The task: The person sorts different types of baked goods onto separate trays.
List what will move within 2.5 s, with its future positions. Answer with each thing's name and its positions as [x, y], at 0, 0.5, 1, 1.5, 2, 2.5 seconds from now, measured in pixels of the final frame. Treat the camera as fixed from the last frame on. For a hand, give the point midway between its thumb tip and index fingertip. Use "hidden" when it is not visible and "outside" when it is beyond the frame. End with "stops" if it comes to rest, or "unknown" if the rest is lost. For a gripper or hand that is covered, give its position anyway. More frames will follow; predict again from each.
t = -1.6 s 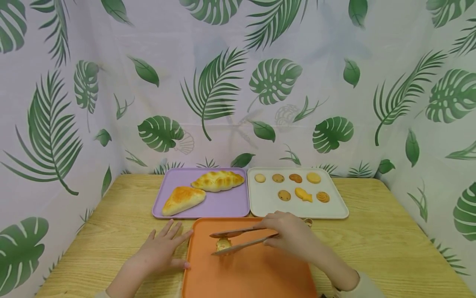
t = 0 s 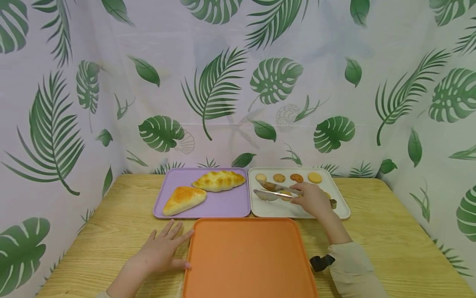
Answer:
metal tongs: [288, 193] [302, 191] [334, 199] [358, 228] [358, 245] [360, 246]
right hand: [293, 190] [303, 188] [332, 196] [354, 225] [356, 239] [358, 240]

